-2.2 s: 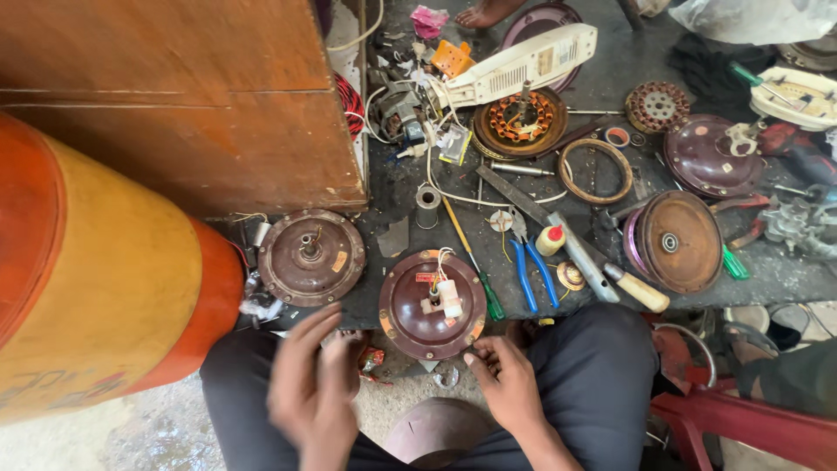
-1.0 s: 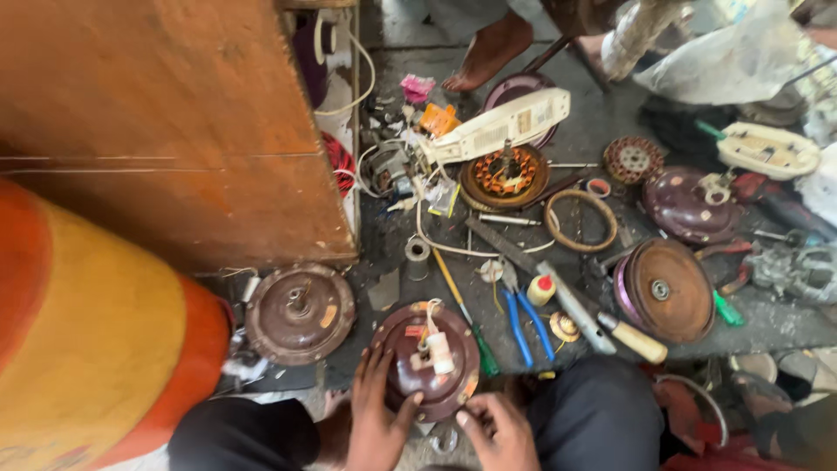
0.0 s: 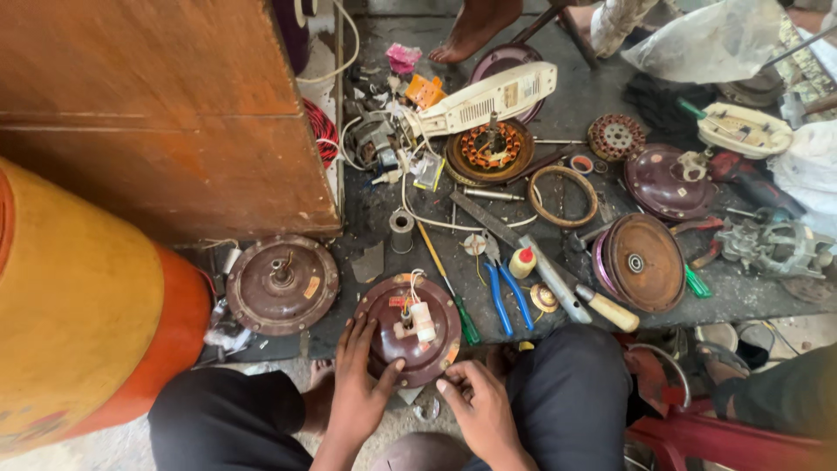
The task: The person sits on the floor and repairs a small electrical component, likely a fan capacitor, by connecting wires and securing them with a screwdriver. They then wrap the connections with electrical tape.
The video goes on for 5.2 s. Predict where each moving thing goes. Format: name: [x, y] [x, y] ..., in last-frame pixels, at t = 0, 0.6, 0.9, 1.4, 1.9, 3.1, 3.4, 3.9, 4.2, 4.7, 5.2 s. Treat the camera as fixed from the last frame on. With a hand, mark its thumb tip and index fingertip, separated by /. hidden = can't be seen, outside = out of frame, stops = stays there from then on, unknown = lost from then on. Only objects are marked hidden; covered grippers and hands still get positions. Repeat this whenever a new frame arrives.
right hand: [442, 383]/[450, 376] [434, 385]/[444, 380] [437, 389]/[446, 378] [436, 390]/[444, 379] [437, 391]/[444, 378] [447, 384]/[456, 373] [445, 382]/[454, 372] [444, 385]/[453, 372] [466, 359]/[474, 343] [424, 348]/[428, 311] [427, 341]/[437, 309]

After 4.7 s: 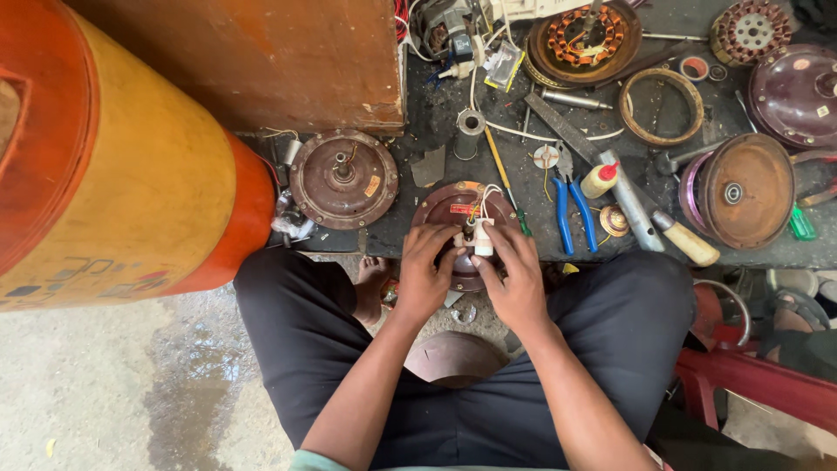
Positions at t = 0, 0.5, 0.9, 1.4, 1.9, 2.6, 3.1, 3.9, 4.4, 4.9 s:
long screwdriver with green handle and yellow shaft: [509, 191] [509, 191] [509, 191] [509, 191] [509, 191] [509, 191] [509, 191] [509, 191] [520, 211] [540, 334]
left hand: [461, 250]/[457, 229] [464, 246]/[459, 222] [470, 249]/[462, 223] [468, 247]/[460, 226] [464, 248]/[456, 231] [463, 243]/[459, 223] [463, 243]/[460, 220] [465, 242]/[460, 219] [469, 243]/[464, 217] [476, 244]/[470, 218]
right hand: [478, 260]/[488, 224] [481, 254]/[496, 224] [481, 254]/[497, 225] [482, 257]/[496, 227] [478, 258]/[490, 226] [484, 253]/[500, 225] [497, 256]/[507, 228] [520, 264]/[526, 226] [532, 272]/[542, 237] [535, 388]/[539, 376]

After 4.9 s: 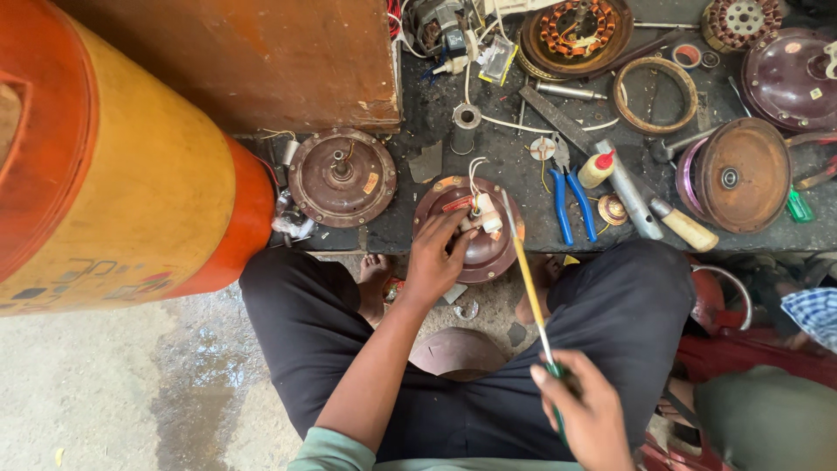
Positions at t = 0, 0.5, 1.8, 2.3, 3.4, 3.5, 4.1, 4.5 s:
long screwdriver with green handle and yellow shaft: [539, 318] [537, 338] [539, 341] [541, 336] [559, 325] stops
right hand: [537, 375]/[541, 363] [558, 420]/[570, 392] [564, 400]/[563, 375] [541, 354]/[549, 349] [544, 307]/[549, 297] [538, 304]/[544, 296] [525, 292]/[532, 288] [525, 286]/[527, 277]

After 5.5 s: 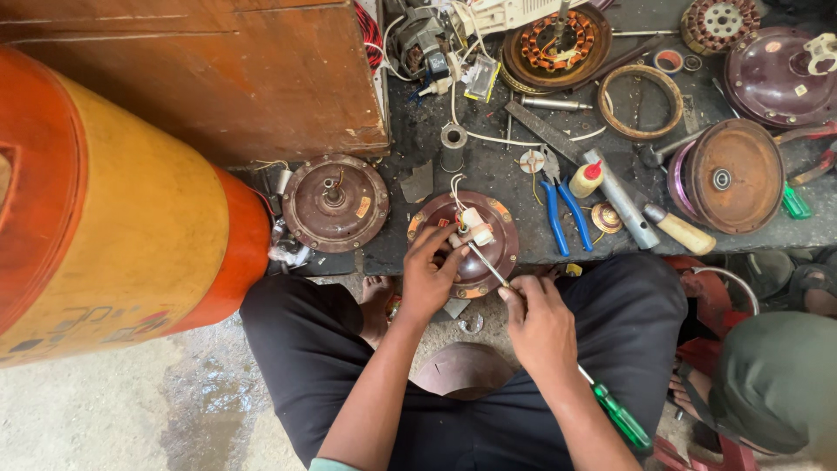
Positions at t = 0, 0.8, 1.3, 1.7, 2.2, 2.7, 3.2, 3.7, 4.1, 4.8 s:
long screwdriver with green handle and yellow shaft: [555, 340] [550, 357] [527, 361] [522, 355] [527, 363] [524, 359] [516, 369] [511, 368] [524, 362] [520, 364]
left hand: [467, 251]/[461, 228] [463, 250]/[457, 228] [460, 250]/[457, 228] [462, 250]/[459, 228] [463, 246]/[455, 226] [459, 251]/[456, 226] [460, 248]/[457, 228] [460, 251]/[457, 227] [457, 250]/[455, 225] [446, 249]/[446, 225]
right hand: [508, 288]/[515, 284] [493, 288]/[501, 283] [494, 286]/[488, 290] [487, 288]/[491, 291] [494, 334]/[495, 290] [511, 359]/[514, 321] [515, 354]/[496, 329] [510, 442]/[519, 377] [533, 420]/[547, 391] [528, 423]/[541, 402]

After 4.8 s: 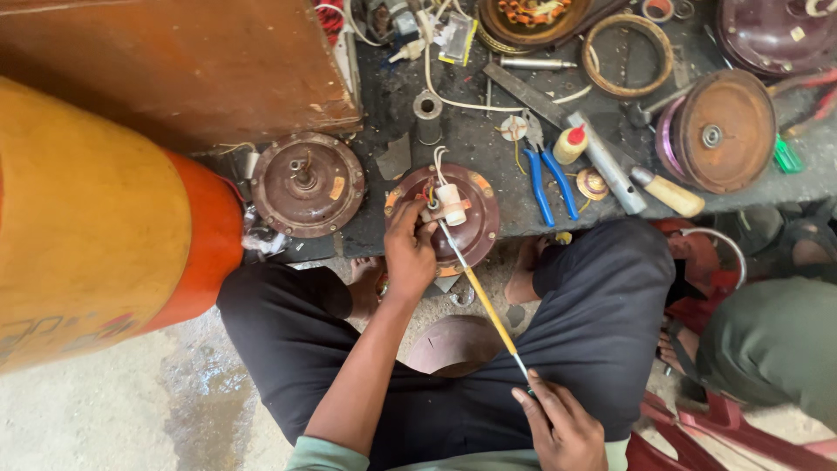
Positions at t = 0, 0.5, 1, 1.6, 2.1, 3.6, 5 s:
long screwdriver with green handle and yellow shaft: [507, 340] [496, 344] [554, 260] [473, 143] stops
white cylindrical capacitor with wires: [450, 204] [450, 206] [447, 233] [428, 217] [428, 217] stops
left hand: [430, 225]/[428, 200] [430, 225]/[428, 198] [411, 214]/[409, 193] [427, 222]/[416, 200] [444, 238]/[419, 195] stops
right hand: [519, 395]/[531, 373] [521, 398]/[507, 392] [552, 323]/[554, 307] [512, 237]/[523, 208] [449, 218]/[442, 206] [451, 229]/[444, 216] [452, 233]/[455, 236]

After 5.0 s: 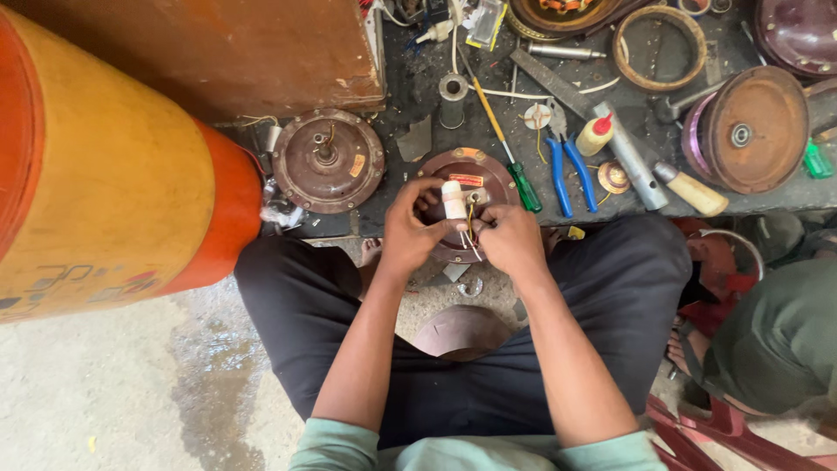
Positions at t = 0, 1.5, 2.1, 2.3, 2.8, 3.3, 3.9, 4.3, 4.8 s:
left hand: [467, 224]/[444, 183] [447, 197]/[441, 183] [443, 198]/[440, 181] [441, 195]/[436, 176] [441, 252]/[439, 239] [449, 261]/[461, 253] [450, 254]/[455, 242] [446, 262]/[458, 250] [438, 255]/[443, 220]
right hand: [470, 220]/[473, 223] [460, 250]/[467, 223] [460, 250]/[474, 224] [470, 250]/[476, 239] [468, 256]/[472, 242] [463, 265]/[470, 241] [456, 266]/[463, 250] [467, 256]/[468, 241] [455, 256]/[458, 244]

